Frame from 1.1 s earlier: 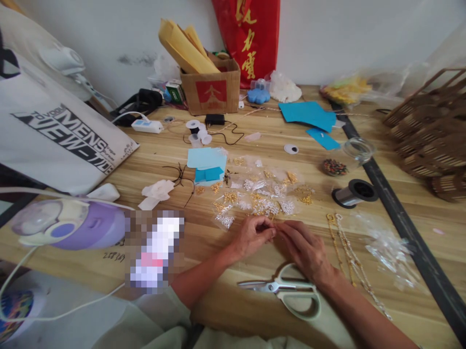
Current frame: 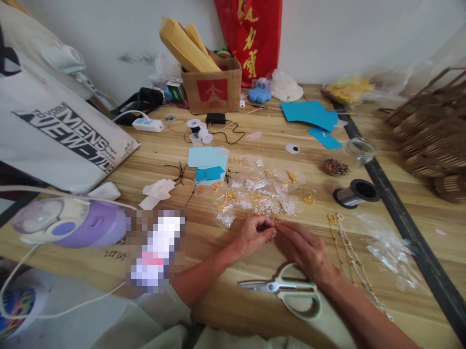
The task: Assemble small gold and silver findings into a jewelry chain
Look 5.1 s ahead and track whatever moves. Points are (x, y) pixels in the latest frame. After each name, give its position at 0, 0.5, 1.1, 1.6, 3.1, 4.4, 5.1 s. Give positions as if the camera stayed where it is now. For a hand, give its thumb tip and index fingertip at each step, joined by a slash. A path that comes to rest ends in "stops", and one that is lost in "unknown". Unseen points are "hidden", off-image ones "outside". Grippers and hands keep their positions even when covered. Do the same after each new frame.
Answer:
thin jewelry strand with gold findings: (276, 226) (277, 227) (277, 227) (277, 228) (275, 228) (274, 228) (282, 234)
right hand: (285, 239)/(274, 227) (285, 238)/(275, 229) (284, 236)/(273, 229) (284, 234)/(274, 229) (280, 235)/(273, 230) (280, 237)/(271, 233) (284, 236)/(283, 242)

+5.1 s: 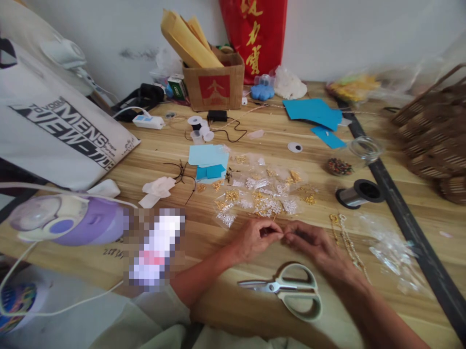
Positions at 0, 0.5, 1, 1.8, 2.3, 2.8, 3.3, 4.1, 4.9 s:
thin jewelry strand with gold findings: (283, 234) (282, 233) (283, 235) (280, 230) (276, 226) (275, 227) (275, 227) (278, 228) (282, 231)
left hand: (280, 236)/(282, 239) (282, 236)/(282, 236) (283, 237)/(282, 239) (276, 227)/(276, 231) (270, 219)/(269, 224) (269, 228)/(270, 231) (271, 229)/(271, 231) (276, 228)/(278, 228) (282, 234)/(281, 239)
right hand: (285, 236)/(284, 242) (285, 235)/(285, 242) (285, 236)/(284, 241) (288, 234)/(283, 231) (284, 234)/(283, 238) (287, 229)/(287, 236) (284, 228)/(286, 236) stops

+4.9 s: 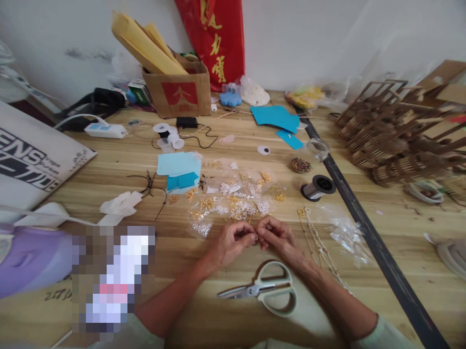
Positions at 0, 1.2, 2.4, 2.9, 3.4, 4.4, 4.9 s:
cream-handled scissors: (261, 289) (261, 289) (261, 289) (260, 292) (271, 268) (261, 248) (261, 246)
thin jewelry strand with gold findings: (256, 234) (255, 232) (244, 223) (238, 217) (233, 214) (240, 222) (243, 223)
left hand: (256, 236)/(256, 241) (258, 237)/(254, 240) (245, 219)/(242, 217) (239, 214)/(236, 212) (234, 210)/(230, 208) (243, 218)/(238, 217) (245, 220)/(242, 220)
right hand: (259, 230)/(259, 235) (261, 230)/(260, 235) (274, 300)/(260, 292) (278, 293)/(258, 287) (274, 302)/(256, 257) (255, 261)/(250, 233) (258, 259)/(252, 232)

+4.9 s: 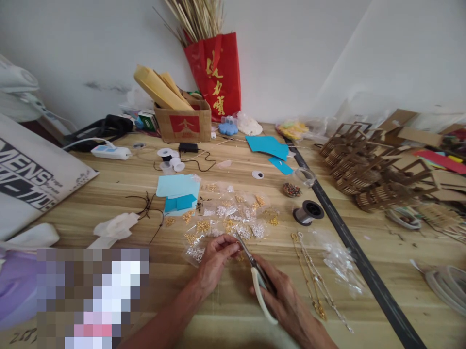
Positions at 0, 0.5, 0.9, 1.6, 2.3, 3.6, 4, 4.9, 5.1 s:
cream-handled scissors: (257, 273) (258, 275) (261, 275) (262, 274) (273, 269) (266, 277) (266, 276) (268, 278) (270, 278)
right hand: (254, 288)/(248, 258) (256, 290)/(250, 258) (258, 291)/(251, 257) (260, 286)/(250, 257) (266, 276)/(261, 255) (261, 287)/(252, 263) (262, 285)/(251, 260) (264, 284)/(252, 261) (265, 286)/(255, 264)

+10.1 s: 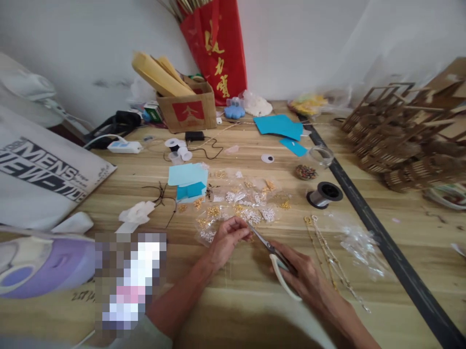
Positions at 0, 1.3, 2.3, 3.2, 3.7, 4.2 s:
cream-handled scissors: (276, 258) (267, 295) stops
left hand: (252, 230)/(247, 229) (251, 232)/(247, 231) (256, 237)/(255, 238) (251, 228)/(251, 235) stops
right hand: (273, 267)/(264, 243) (265, 260)/(261, 251) (256, 236)/(257, 237) (258, 237)/(259, 237) stops

